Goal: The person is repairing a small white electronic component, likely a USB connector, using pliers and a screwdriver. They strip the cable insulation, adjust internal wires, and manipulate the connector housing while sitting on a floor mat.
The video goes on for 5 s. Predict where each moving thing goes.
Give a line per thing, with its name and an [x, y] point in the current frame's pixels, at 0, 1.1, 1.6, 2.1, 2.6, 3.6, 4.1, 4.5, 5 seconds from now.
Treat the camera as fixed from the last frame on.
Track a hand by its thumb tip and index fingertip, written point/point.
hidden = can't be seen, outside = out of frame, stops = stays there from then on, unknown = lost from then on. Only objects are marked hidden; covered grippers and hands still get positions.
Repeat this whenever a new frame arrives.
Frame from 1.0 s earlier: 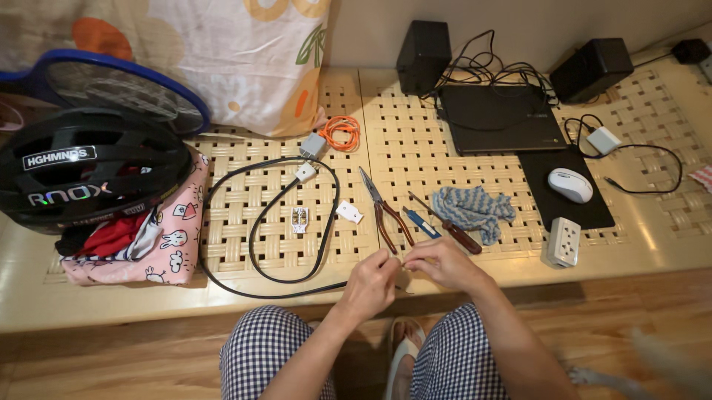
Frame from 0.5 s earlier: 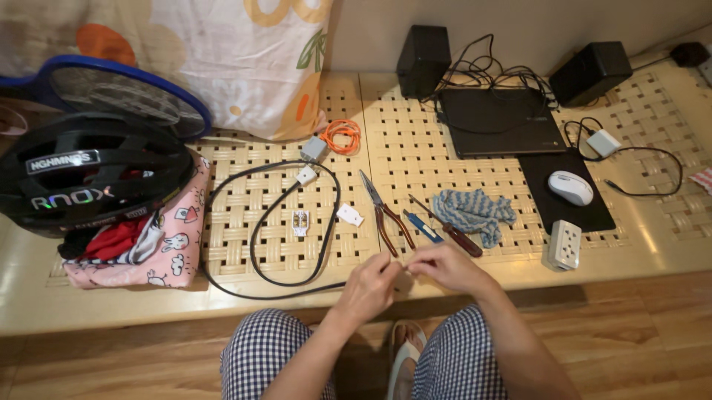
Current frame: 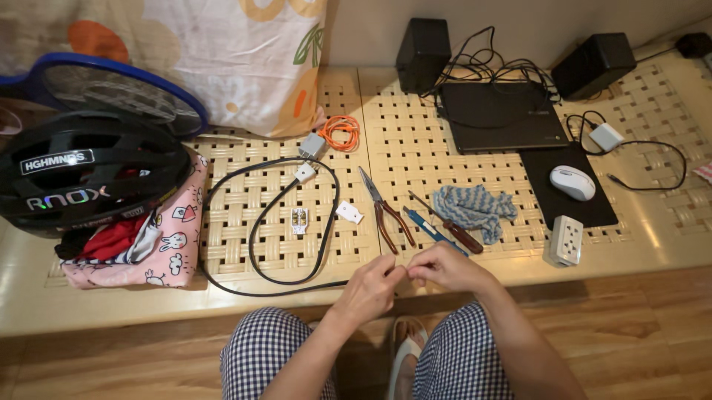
needle-nose pliers with brown handles: [383, 207] [383, 207] [383, 207] [383, 207] [383, 207] [409, 260] [408, 262] [403, 254] [388, 253]
left hand: [391, 281]/[396, 277] [390, 275]/[398, 261] [401, 275]/[405, 269] [397, 273]/[399, 269] [376, 247]/[375, 245] [357, 237]/[361, 235] [367, 239]/[371, 238] [377, 231]/[377, 231] [399, 264]/[397, 264]
right hand: [413, 274]/[411, 276] [415, 265]/[412, 277] [417, 267]/[417, 279] [414, 271]/[409, 271] [403, 229]/[406, 228] [428, 292]/[424, 290] [424, 290]/[429, 294] [417, 279]/[415, 277] [403, 285]/[393, 274]

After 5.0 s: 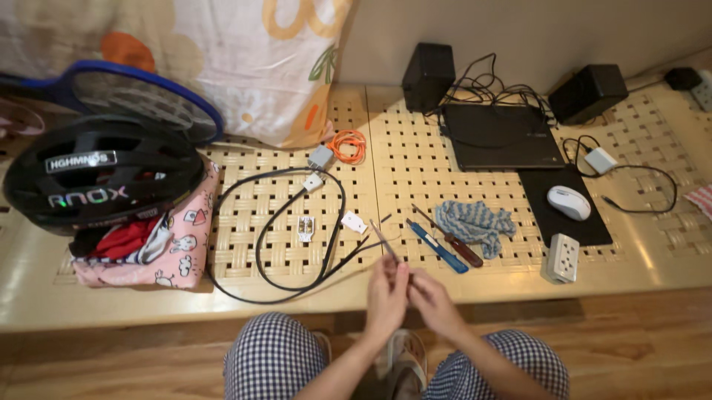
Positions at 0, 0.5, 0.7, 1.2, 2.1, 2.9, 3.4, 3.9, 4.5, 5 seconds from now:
needle-nose pliers with brown handles: [393, 254] [386, 280] [392, 292] [395, 305] [374, 292] [407, 254] [408, 255] [422, 249] [401, 222] [386, 211]
left hand: [403, 266]/[400, 266] [386, 292]/[389, 293] [390, 307]/[390, 303] [394, 315]/[393, 322] [371, 295]/[379, 310] [416, 278]/[411, 263] [403, 242]/[395, 216] [394, 234]/[392, 228] [379, 222]/[385, 222] [382, 234]/[387, 238]
right hand: [406, 287]/[396, 277] [434, 247]/[425, 246] [409, 259]/[409, 270] [414, 275]/[414, 277] [413, 244]/[414, 234] [405, 265]/[400, 260] [410, 262]/[399, 257] [416, 255]/[416, 247] [403, 214]/[408, 197] [407, 231]/[409, 216]

